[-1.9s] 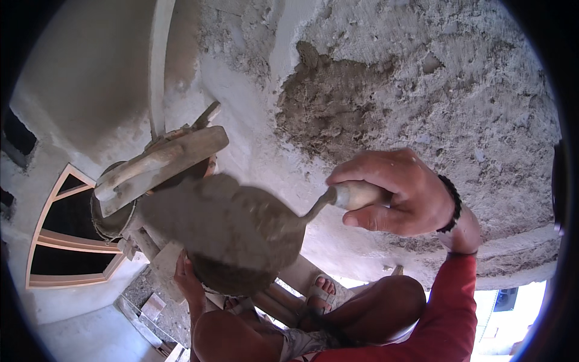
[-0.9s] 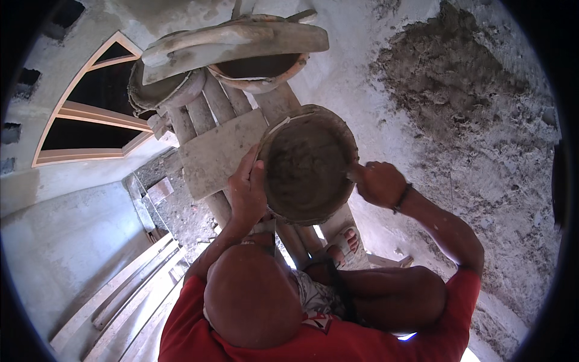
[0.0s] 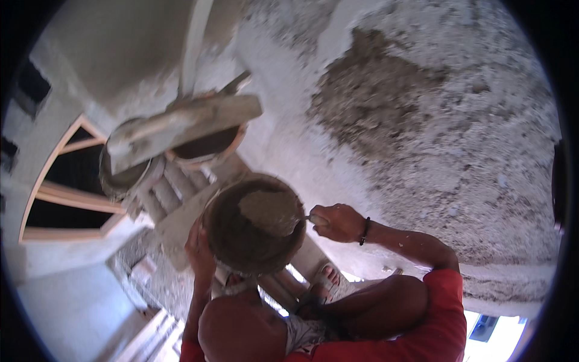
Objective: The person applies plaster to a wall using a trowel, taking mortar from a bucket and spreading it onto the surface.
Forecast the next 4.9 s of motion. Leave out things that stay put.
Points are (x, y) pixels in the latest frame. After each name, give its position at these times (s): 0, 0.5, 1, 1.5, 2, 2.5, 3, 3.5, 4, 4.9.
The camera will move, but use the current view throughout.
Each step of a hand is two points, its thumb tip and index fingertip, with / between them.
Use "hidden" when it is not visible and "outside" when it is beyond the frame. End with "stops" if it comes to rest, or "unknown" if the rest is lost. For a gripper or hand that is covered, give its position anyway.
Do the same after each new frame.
pointed steel trowel with wooden handle: (280, 214) (314, 157) (471, 68) (301, 195) (281, 231) (279, 223) (303, 144) hidden (328, 191) (277, 225)
mortar bucket with wire handle: (254, 225) (247, 230) (246, 224) (264, 224) (270, 222) (256, 224) (249, 225) (252, 220) (251, 222) (268, 222)
left hand: (202, 230)/(201, 217) (194, 229)/(195, 217) (191, 228)/(194, 216) (220, 225)/(216, 213) (228, 226)/(222, 212) (204, 224)/(203, 214) (199, 223)/(201, 212) (200, 222)/(202, 211) (202, 228)/(200, 222) (234, 229)/(226, 224)
right hand: (317, 228)/(315, 216) (418, 193)/(410, 140) (482, 104)/(476, 96) (334, 205)/(325, 197) (310, 241)/(302, 226) (313, 234)/(311, 223) (381, 189)/(382, 152) (528, 74)/(523, 66) (371, 198)/(366, 182) (309, 231)/(305, 218)

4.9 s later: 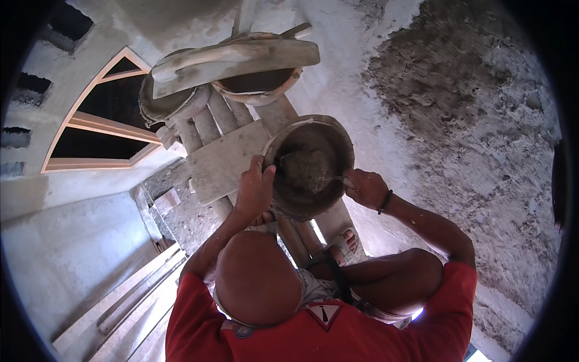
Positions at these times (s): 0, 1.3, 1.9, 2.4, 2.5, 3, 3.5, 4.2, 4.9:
pointed steel trowel with wooden handle: (315, 174) (501, 95) (382, 120) (426, 119) (438, 119) (439, 149) (548, 155) (334, 150) (304, 179)
mortar bucket with wire handle: (308, 167) (287, 155) (286, 155) (287, 153) (286, 154) (286, 153) (291, 154) (292, 167) (290, 164)
left hand: (271, 166)/(264, 160) (254, 176)/(246, 162) (252, 180)/(246, 170) (253, 179)/(245, 165) (253, 180)/(243, 164) (253, 177)/(241, 163) (261, 178)/(251, 165) (262, 194)/(252, 167) (253, 181)/(251, 156)
right hand: (344, 187)/(343, 173) (503, 134)/(503, 124) (395, 143)/(400, 138) (435, 148)/(442, 142) (447, 151)/(455, 144) (474, 202)/(484, 175) (537, 196)/(537, 183) (362, 164)/(358, 156) (336, 197)/(336, 184)

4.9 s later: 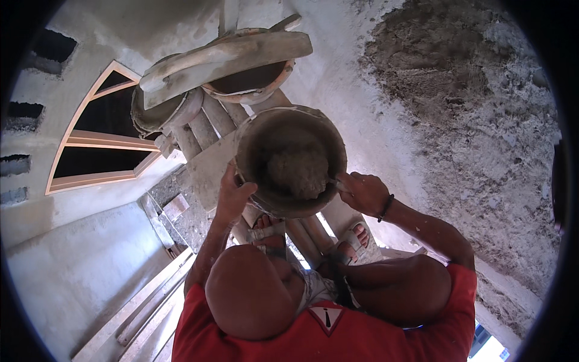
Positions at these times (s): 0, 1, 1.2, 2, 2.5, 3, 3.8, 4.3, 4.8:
pointed steel trowel with wooden handle: (308, 176) (364, 176) (471, 147) (390, 144) (426, 138) (469, 160) (460, 143) (331, 146) (310, 176)
mortar bucket with wire handle: (290, 162) (281, 156) (287, 155) (281, 157) (283, 157) (282, 156) (278, 153) (300, 154) (304, 155)
left hand: (253, 184)/(249, 158) (266, 192)/(262, 184) (268, 190)/(268, 183) (255, 193)/(257, 184) (257, 194)/(252, 181) (256, 199)/(253, 186) (252, 181)/(243, 164) (270, 178)/(260, 155) (277, 177)/(268, 151)
right hand: (342, 192)/(341, 178) (404, 203)/(401, 189) (477, 180)/(475, 173) (401, 165)/(404, 159) (433, 168)/(438, 160) (474, 197)/(482, 185) (482, 185)/(481, 173) (360, 158)/(357, 151) (338, 192)/(338, 176)

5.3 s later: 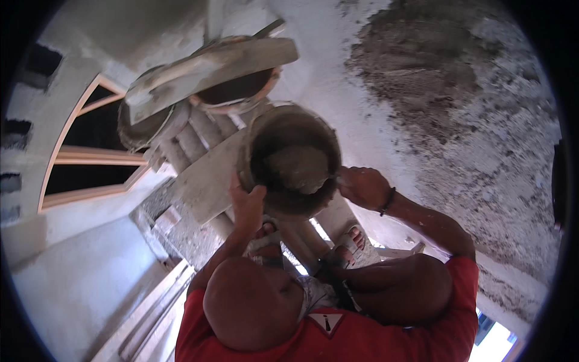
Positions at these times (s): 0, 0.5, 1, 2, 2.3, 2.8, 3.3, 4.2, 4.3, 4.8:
pointed steel trowel with wooden handle: (308, 171) (371, 183) (550, 153) (302, 179) (303, 177) (326, 163) (439, 151) (333, 136) (321, 145) (301, 183)
mortar bucket with wire handle: (289, 161) (277, 159) (275, 158) (307, 164) (297, 164) (282, 159) (272, 158) (298, 165) stops
left hand: (261, 186)/(246, 164) (246, 184)/(239, 159) (241, 179)/(228, 156) (273, 184)/(263, 159) (263, 184)/(254, 160) (245, 179)/(237, 156) (235, 177)/(226, 153) (264, 182)/(257, 159) (266, 182)/(259, 159) (272, 182)/(263, 157)
right hand: (340, 189)/(340, 172) (421, 223)/(424, 196) (541, 189)/(537, 180) (328, 195)/(324, 185) (334, 194)/(331, 177) (365, 188)/(366, 168) (492, 198)/(483, 173) (362, 159)/(357, 148) (353, 163)/(349, 155) (326, 197)/(325, 186)

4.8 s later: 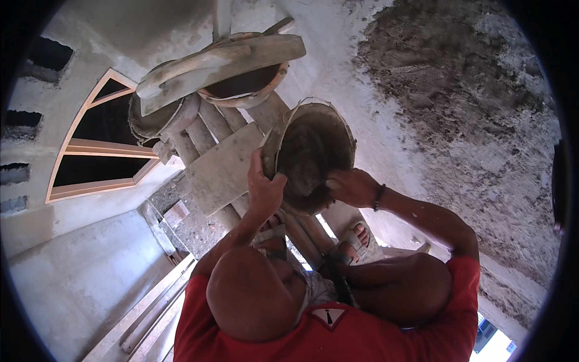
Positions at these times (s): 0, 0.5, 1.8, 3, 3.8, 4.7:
pointed steel trowel with wooden handle: (309, 176) (324, 163) (409, 142) (311, 168) (360, 119) hidden
mortar bucket with wire handle: (309, 157) (310, 153) (309, 153) (315, 155) (296, 150) (295, 147)
left hand: (280, 172)/(272, 148) (271, 169)/(262, 144) (268, 167)/(262, 143) (278, 167)/(275, 143) (254, 164)/(250, 141) (252, 161)/(246, 141)
right hand: (333, 191)/(333, 181) (352, 185)/(354, 169) (437, 180)/(436, 167) (340, 189)/(338, 172) (387, 161)/(397, 141) unknown

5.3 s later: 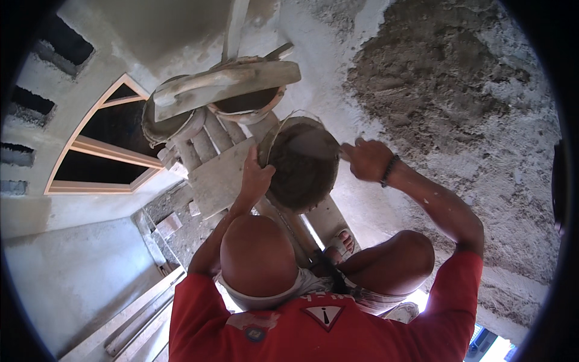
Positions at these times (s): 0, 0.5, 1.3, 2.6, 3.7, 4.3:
pointed steel trowel with wooden handle: (321, 147) (316, 159) (305, 184) (396, 74) (351, 165) (407, 106)
left hand: (269, 166)/(264, 146) (268, 168)/(265, 148) (277, 164)/(273, 142) (257, 160)/(258, 140) (271, 164)/(270, 146) (268, 161)/(266, 140)
right hand: (351, 162)/(348, 153) (349, 170)/(344, 160) (325, 196)/(325, 185) (441, 138)/(446, 113) (380, 180)/(379, 169) (421, 134)/(423, 130)

